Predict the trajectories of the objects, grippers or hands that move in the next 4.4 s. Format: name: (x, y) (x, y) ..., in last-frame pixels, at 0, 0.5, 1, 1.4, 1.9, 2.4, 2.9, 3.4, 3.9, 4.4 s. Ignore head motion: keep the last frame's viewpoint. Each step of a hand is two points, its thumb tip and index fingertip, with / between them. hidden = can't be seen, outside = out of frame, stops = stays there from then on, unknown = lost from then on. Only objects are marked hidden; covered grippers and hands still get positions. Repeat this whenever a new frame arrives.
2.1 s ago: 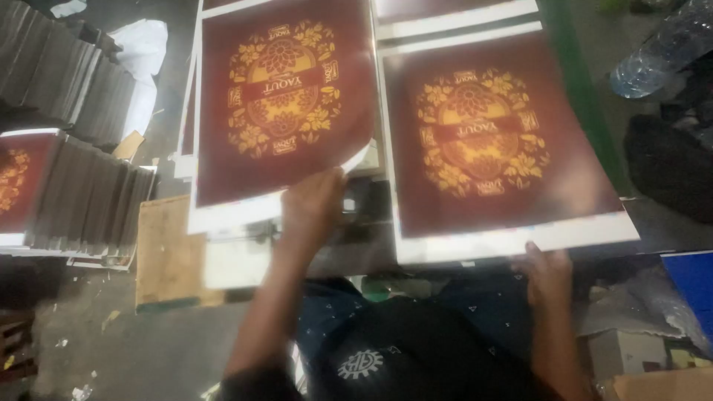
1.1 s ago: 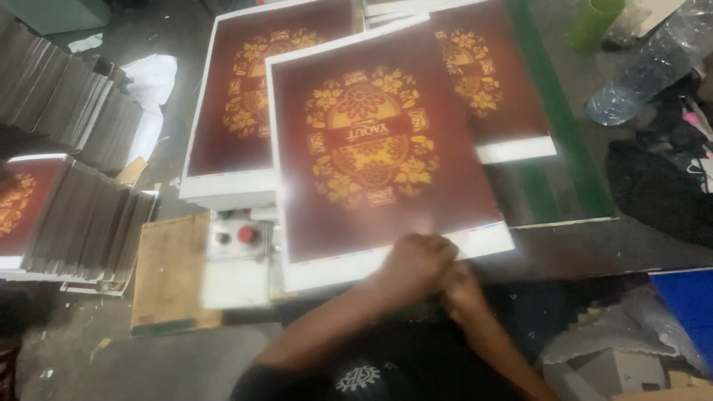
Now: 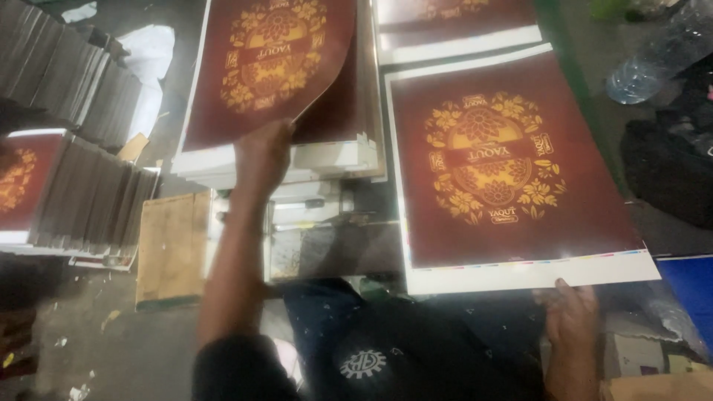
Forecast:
red and gold printed sheet: (490, 156) (466, 116) (440, 10) (440, 10) (440, 10) (440, 10) (440, 10) hidden hidden hidden
red and gold printed sheet: (273, 53) (287, 101) (336, 124) (385, 131) (488, 143) (488, 156) (462, 113) (430, 6) stops
red and gold printed sheet: hidden hidden (245, 47) (245, 47) (245, 47) (265, 57) (273, 99) (325, 129) (385, 131) (473, 140)
left hand: (290, 124)/(295, 128) (350, 184)/(345, 186) (441, 240)/(425, 237) (436, 224)/(429, 219) (326, 179)/(318, 144) (294, 131)/(298, 137) (342, 181)/(341, 185) (444, 239)/(425, 239) (395, 197)/(382, 195) (318, 178)/(312, 147)
right hand: (558, 278)/(563, 267) (523, 212)/(528, 207) (438, 260)/(438, 241) (467, 249)/(463, 241) (554, 271)/(558, 250) (549, 271)/(552, 258) (518, 208)/(521, 202) (435, 261)/(437, 236) (480, 250)/(478, 245) (550, 271)/(559, 256)

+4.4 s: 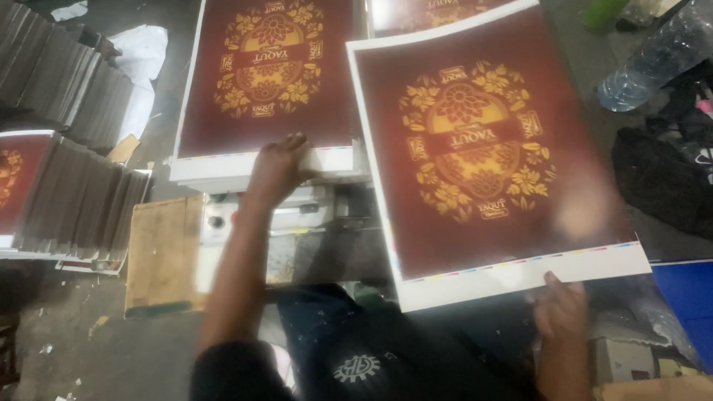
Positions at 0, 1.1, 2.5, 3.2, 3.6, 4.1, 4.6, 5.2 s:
red and gold printed sheet: (474, 141) (458, 96) (435, 10) (435, 10) hidden hidden hidden hidden
red and gold printed sheet: (267, 61) (290, 91) (485, 143) (452, 119) (419, 21) stops
red and gold printed sheet: hidden (184, 113) (184, 113) (260, 59) (289, 91) (327, 135) (416, 141) (461, 159)
red and gold printed sheet: hidden hidden hidden hidden (237, 48) (237, 48) (237, 48) (254, 59)
left hand: (316, 176)/(311, 145) (355, 188)/(346, 188) (325, 178)/(311, 145) (293, 141)/(299, 144) (351, 181)/(346, 183) (432, 261)/(426, 249) (308, 159)/(294, 138) (285, 136)/(288, 140)
right hand: (545, 273)/(554, 258) (511, 183)/(514, 181) (547, 269)/(552, 261) (500, 214)/(504, 209) (481, 227)/(485, 216) (443, 243)/(439, 232) (525, 266)/(525, 254) (557, 274)/(559, 269)

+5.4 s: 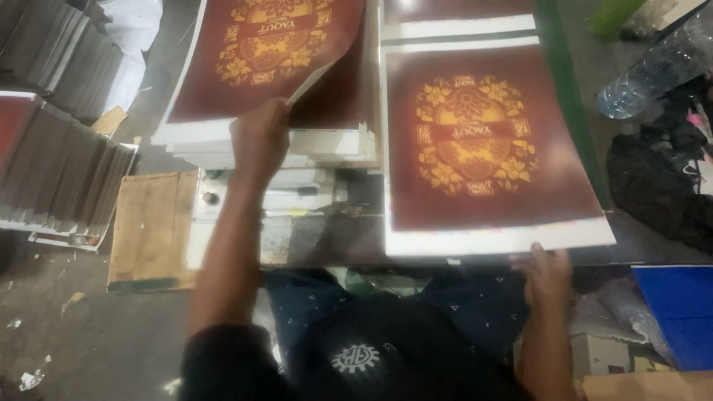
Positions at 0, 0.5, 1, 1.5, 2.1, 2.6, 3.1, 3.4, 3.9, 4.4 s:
red and gold printed sheet: (471, 134) outside outside outside outside outside hidden hidden hidden hidden
red and gold printed sheet: (275, 28) (300, 84) (354, 117) (452, 132) (489, 150) (469, 100) (464, 52) stops
red and gold printed sheet: hidden (258, 23) (258, 23) (258, 23) (282, 24) (291, 48) (323, 91) (363, 106) (461, 124) (485, 148)
red and gold printed sheet: hidden hidden hidden hidden hidden hidden (219, 40) (219, 40) (219, 40) (281, 22)
left hand: (284, 104)/(290, 109) (364, 178)/(352, 185) (457, 248)/(444, 234) (330, 150)/(324, 120) (289, 100)/(292, 112) (349, 158)/(345, 155) (422, 233)/(413, 226) (453, 258)/(451, 246) (327, 155)/(318, 118) (303, 116)/(307, 120)
right hand: (538, 245)/(535, 247) (517, 218)/(536, 210) (432, 248)/(429, 240) (522, 256)/(526, 236) (541, 276)/(543, 262) (511, 201)/(514, 199) (435, 246)/(440, 227) (448, 246)/(436, 235) (529, 261)/(527, 252) (539, 273)/(539, 272)

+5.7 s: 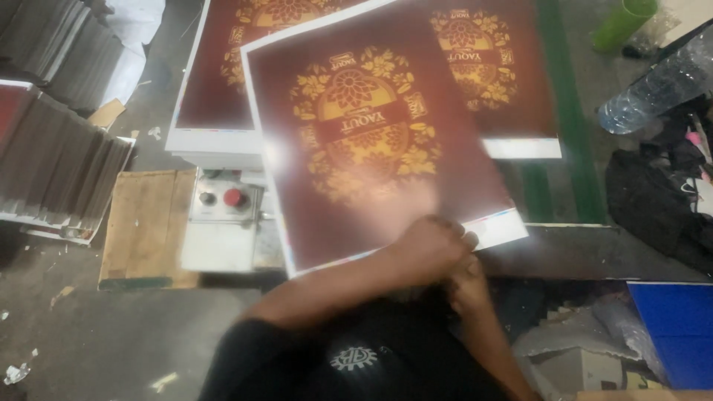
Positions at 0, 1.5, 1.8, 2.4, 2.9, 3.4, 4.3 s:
red and gold printed sheet: (362, 126) (476, 125) (452, 23) (452, 23) (452, 23) (452, 23) hidden
red and gold printed sheet: (258, 22) (300, 64) (314, 79) (372, 124) (460, 140) (490, 168) (471, 102)
red and gold printed sheet: hidden hidden (271, 34) (271, 34) (271, 34) (285, 41) (305, 87)
left hand: (473, 263)/(460, 249) (345, 149)/(341, 160) (366, 178)/(358, 182) (449, 267)/(445, 250) (334, 155)/(324, 120) (308, 132)/(309, 135) (347, 185)/(345, 191)
right hand: (452, 259)/(441, 255) (526, 236)/(530, 231) (516, 238)/(526, 227) (441, 255)/(440, 235) (538, 271)/(544, 257) (549, 287)/(556, 276) (505, 236)/(510, 224)

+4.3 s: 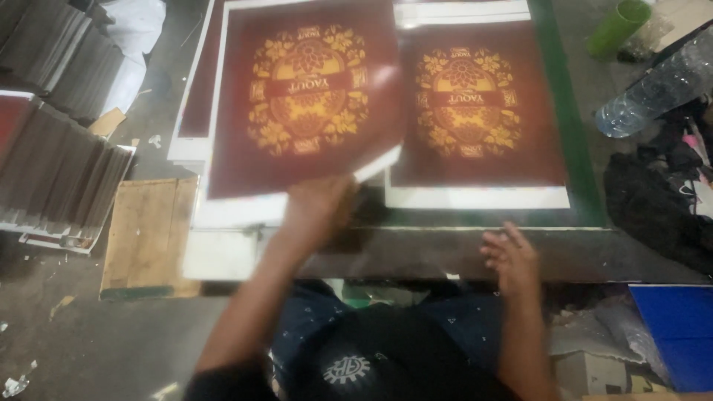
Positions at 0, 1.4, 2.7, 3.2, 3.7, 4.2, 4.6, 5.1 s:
red and gold printed sheet: (309, 89) (488, 169) (460, 33) (460, 33) (460, 33) (460, 33) hidden hidden
red and gold printed sheet: (198, 89) (283, 40) (361, 126) (451, 142) (486, 167) (477, 139) (464, 20) (464, 20)
red and gold printed sheet: hidden hidden (238, 50) (238, 50) (284, 43) (296, 64) (300, 80) (368, 129)
left hand: (346, 187)/(344, 193) (324, 150)/(314, 149) (456, 260)/(449, 250) (351, 165)/(349, 155) (322, 161)/(316, 144) (327, 149)/(323, 162) (344, 176)/(341, 185) (456, 269)/(446, 256)
right hand: (502, 235)/(506, 223) (545, 282)/(549, 281) (422, 274)/(423, 250) (520, 266)/(520, 263) (546, 288)/(547, 288) (531, 257)/(534, 252) (519, 246)/(526, 236) (434, 264)/(432, 249)

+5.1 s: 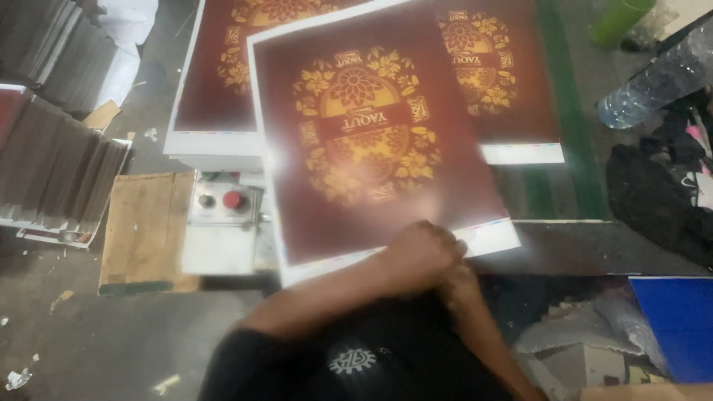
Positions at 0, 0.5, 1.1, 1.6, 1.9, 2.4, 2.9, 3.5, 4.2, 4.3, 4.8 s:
red and gold printed sheet: (365, 126) (439, 144) (486, 158) (490, 114) (481, 13) stops
red and gold printed sheet: (254, 22) (254, 22) (285, 33) (311, 64) (398, 83) (411, 142) (484, 156) (495, 169) (484, 112) stops
red and gold printed sheet: hidden hidden hidden hidden (331, 13) (331, 13) (331, 13) (296, 45) (283, 54) (289, 71) (367, 145)
left hand: (457, 268)/(447, 255) (343, 156)/(332, 131) (302, 120)/(307, 131) (343, 177)/(341, 181) (381, 216)/(380, 210) (471, 268)/(461, 256) (346, 157)/(320, 118) (333, 144)/(313, 134) (308, 127)/(312, 129) (328, 142)/(325, 153) (436, 283)/(434, 262)
right hand: (435, 263)/(434, 247) (525, 260)/(526, 254) (553, 282)/(555, 280) (522, 219)/(525, 218) (504, 242)/(504, 228) (423, 271)/(418, 263) (546, 283)/(552, 270) (539, 274)/(543, 271) (513, 231)/(540, 222) (494, 241)/(515, 227) (463, 249)/(454, 248)

